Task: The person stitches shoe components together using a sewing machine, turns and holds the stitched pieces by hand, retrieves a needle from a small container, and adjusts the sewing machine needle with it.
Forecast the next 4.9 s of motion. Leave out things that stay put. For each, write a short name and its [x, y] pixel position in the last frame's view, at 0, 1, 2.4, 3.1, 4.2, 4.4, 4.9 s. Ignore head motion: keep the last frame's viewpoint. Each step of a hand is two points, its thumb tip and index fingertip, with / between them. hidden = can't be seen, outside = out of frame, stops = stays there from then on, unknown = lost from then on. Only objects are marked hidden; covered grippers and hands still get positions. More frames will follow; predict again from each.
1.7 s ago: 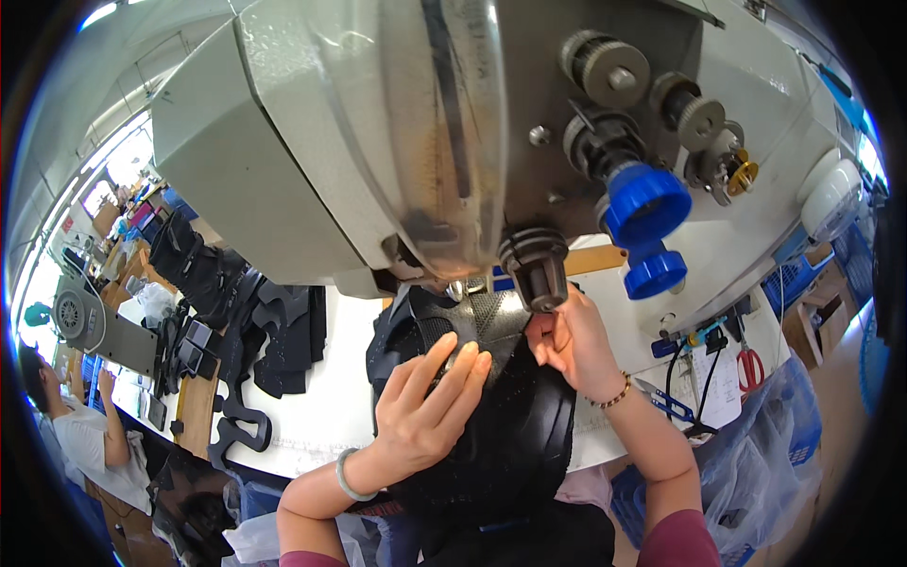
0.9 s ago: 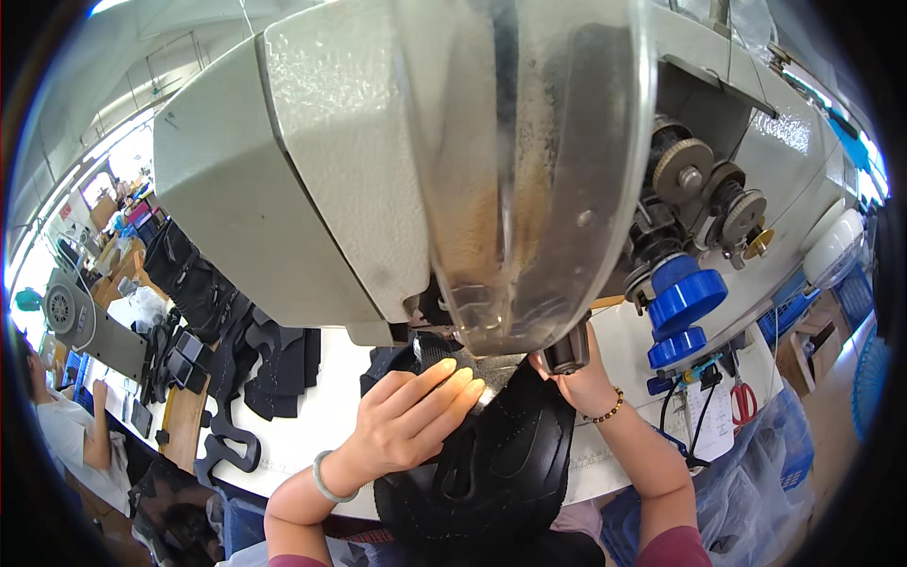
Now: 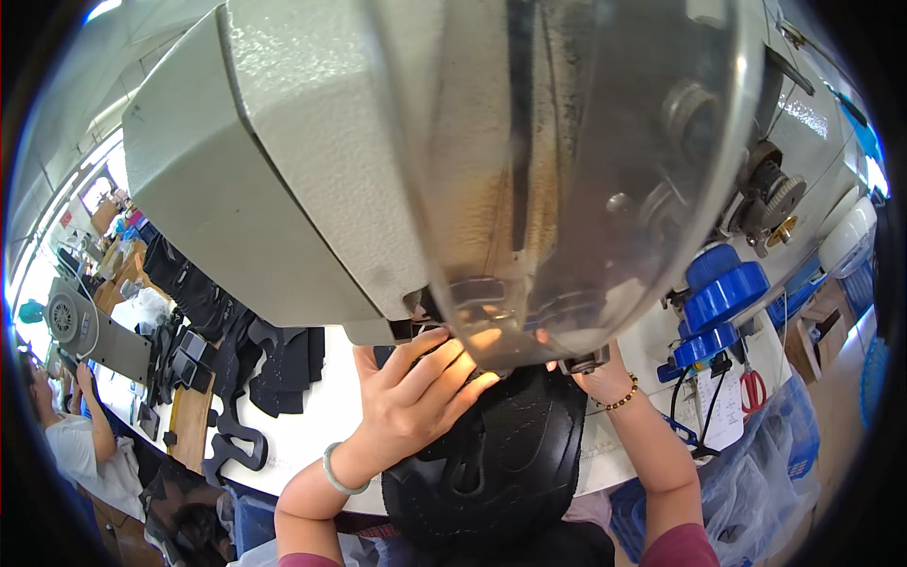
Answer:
black mesh shoe upper with stitch marks: [489, 371] [542, 346] [597, 360] [584, 356] [344, 404] [326, 404] [343, 411]
left hand: [472, 380]/[463, 369] [470, 368]/[467, 356] [458, 351]/[450, 327] [441, 331]/[439, 310] [379, 463]/[366, 412] [368, 460]/[354, 409] [372, 462]/[358, 405]
right hand: [551, 338]/[547, 315] [552, 345]/[533, 349] [531, 361]/[508, 379] [534, 367]/[511, 369] [443, 453]/[458, 447] [431, 448]/[439, 443] [438, 455]/[436, 442]

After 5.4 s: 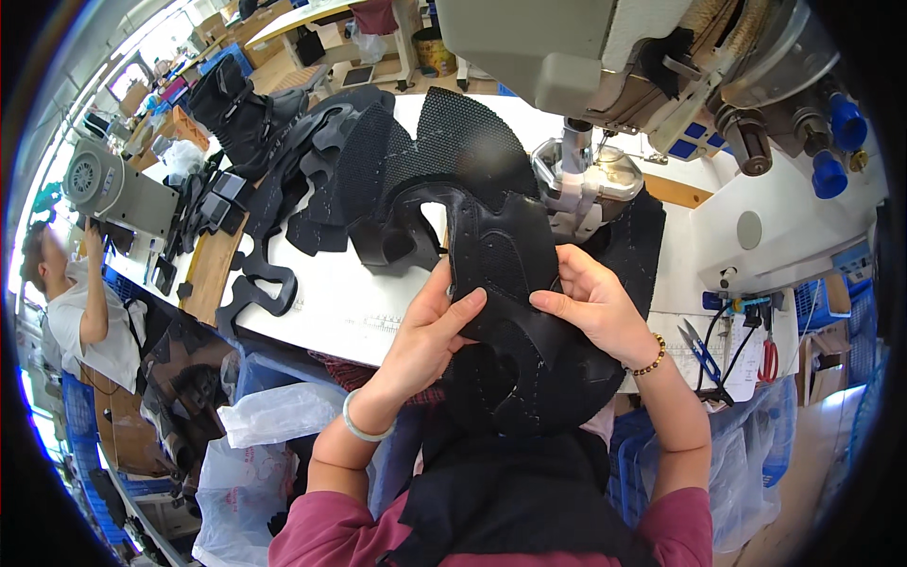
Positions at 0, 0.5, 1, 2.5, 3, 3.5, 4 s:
black mesh shoe upper with stitch marks: [468, 241] [468, 241] [469, 246] [450, 274] [448, 280] [449, 284] [501, 314]
left hand: [479, 291]/[483, 250] [478, 288]/[478, 245] [479, 289]/[480, 247] [363, 263]/[374, 257] [367, 273]/[378, 263] [363, 286]/[381, 268] [436, 370]/[438, 289]
right hand: [538, 298]/[526, 258] [539, 292]/[526, 260] [544, 284]/[531, 257] [547, 282]/[535, 253] [547, 284]/[536, 252] [571, 303]/[560, 261] [599, 334]/[600, 294]

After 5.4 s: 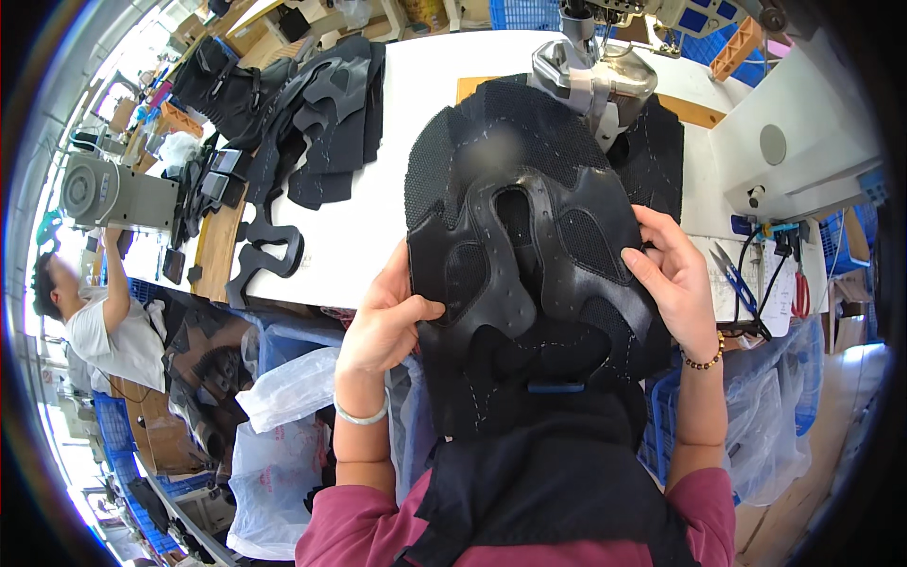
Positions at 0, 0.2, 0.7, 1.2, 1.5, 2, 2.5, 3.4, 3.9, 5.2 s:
black mesh shoe upper with stitch marks: [522, 248] [519, 246] [522, 247] [523, 247] [521, 244] [522, 242] [518, 242] [522, 245] [499, 222] [456, 202]
left hand: [434, 313]/[439, 226] [434, 313]/[437, 227] [436, 311]/[441, 232] [437, 310]/[447, 233] [432, 308]/[444, 234] [430, 313]/[442, 240] [430, 318]/[443, 243] [426, 310]/[437, 233] [375, 250]/[375, 172] [466, 269]/[456, 244]
right hand: [628, 255]/[625, 209] [629, 255]/[626, 210] [631, 261]/[630, 216] [629, 266]/[630, 219] [626, 268]/[626, 219] [627, 264]/[624, 217] [626, 263]/[622, 216] [624, 258]/[618, 217] [585, 289]/[562, 223] [509, 266]/[496, 220]

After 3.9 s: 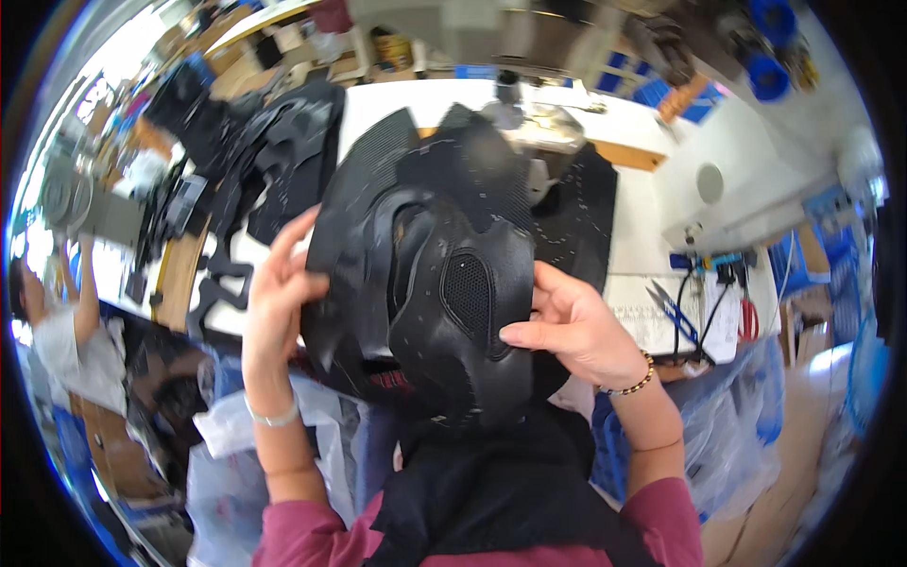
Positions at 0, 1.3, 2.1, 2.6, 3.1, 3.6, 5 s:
black mesh shoe upper with stitch marks: [432, 269] [394, 250] [390, 242] [392, 243] stops
left hand: [321, 291]/[324, 218] [401, 312]/[395, 288] [407, 308]/[400, 291] [408, 311]/[401, 289] [406, 305]/[400, 282] [403, 306]/[399, 284] [401, 315]/[394, 287]
right hand: [510, 330]/[491, 270] [440, 310]/[431, 267] [432, 285]/[425, 255] [432, 286]/[425, 259] [445, 270]/[425, 258] [465, 244]/[427, 249] [457, 269]/[442, 254]

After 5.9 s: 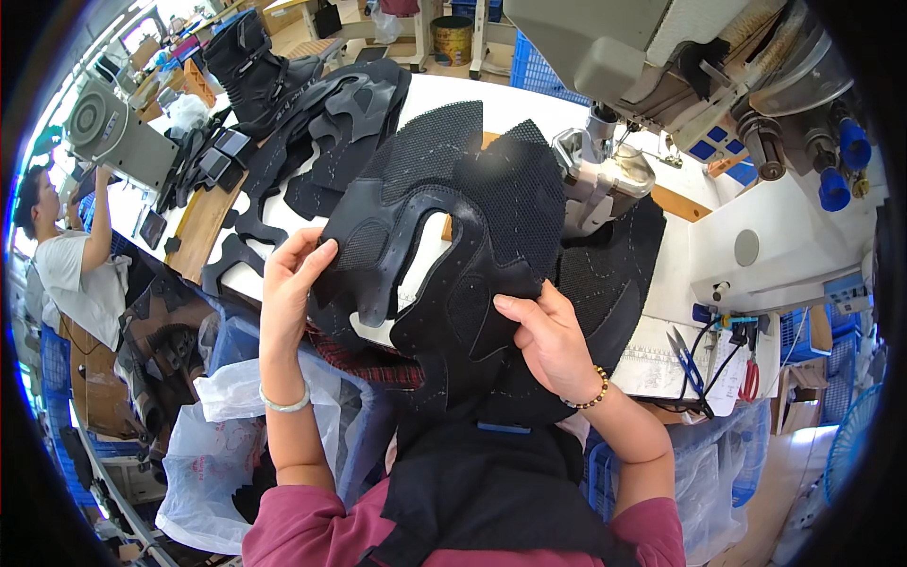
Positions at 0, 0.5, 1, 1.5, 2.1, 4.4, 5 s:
black mesh shoe upper with stitch marks: [453, 248] [440, 252] [435, 271] [433, 274] [453, 278] [459, 277] [461, 273]
black shoe upper with glossy overlay: [354, 120] [354, 120] [354, 120] [354, 120] [346, 126] [289, 52] [362, 112]
left hand: [331, 246]/[339, 234] [306, 264]/[301, 247] [318, 265]/[313, 254] [323, 262]/[322, 258] [334, 114]/[324, 112] [270, 18]/[254, 45] [362, 114]/[328, 100]
right hand: [505, 297]/[490, 281] [502, 297]/[493, 284] [504, 298]/[495, 277] [506, 297]/[498, 274] [506, 300]/[506, 264] [509, 319]/[508, 275] [510, 312]/[505, 276]

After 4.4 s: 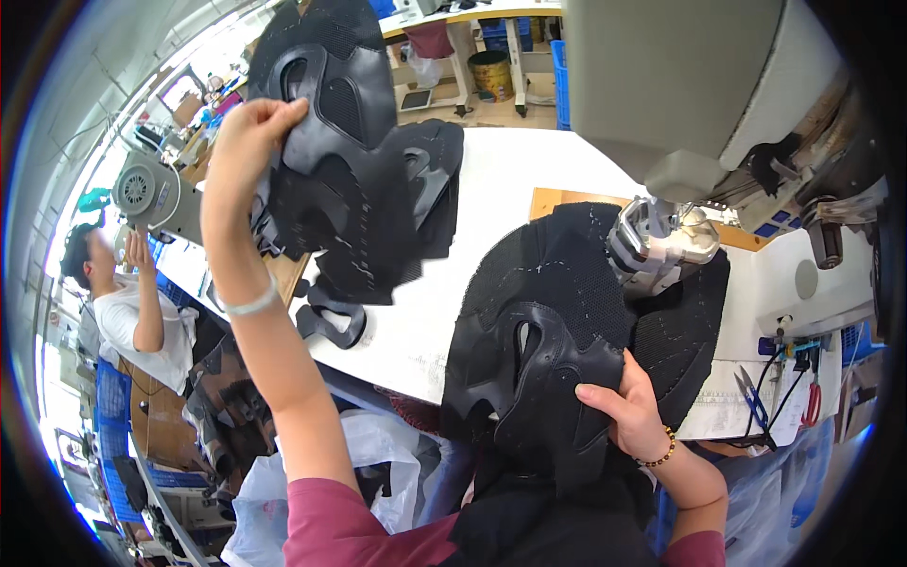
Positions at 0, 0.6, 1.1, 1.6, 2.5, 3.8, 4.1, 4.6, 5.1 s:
black mesh shoe upper with stitch marks: [536, 354] [538, 352] [531, 360] [544, 359] [520, 341] [603, 355] [615, 348] [661, 351] [662, 336]
black shoe upper with glossy overlay: [337, 142] [423, 179] [418, 189] stops
left hand: [308, 103]/[298, 131] [420, 180]/[384, 167] [455, 232]/[406, 189] [452, 241]/[422, 215] [452, 318]/[447, 281] [545, 362]/[526, 318] [549, 352]/[538, 310] [604, 323]/[673, 299] [637, 306]/[671, 284]
right hand: [584, 393]/[583, 347] [585, 387]/[579, 348] [587, 390]/[581, 347] [597, 388]/[589, 338] [572, 372]/[569, 332] [604, 365]/[635, 312] [619, 342]/[619, 320] [718, 280]/[703, 284] [709, 275]/[699, 276]

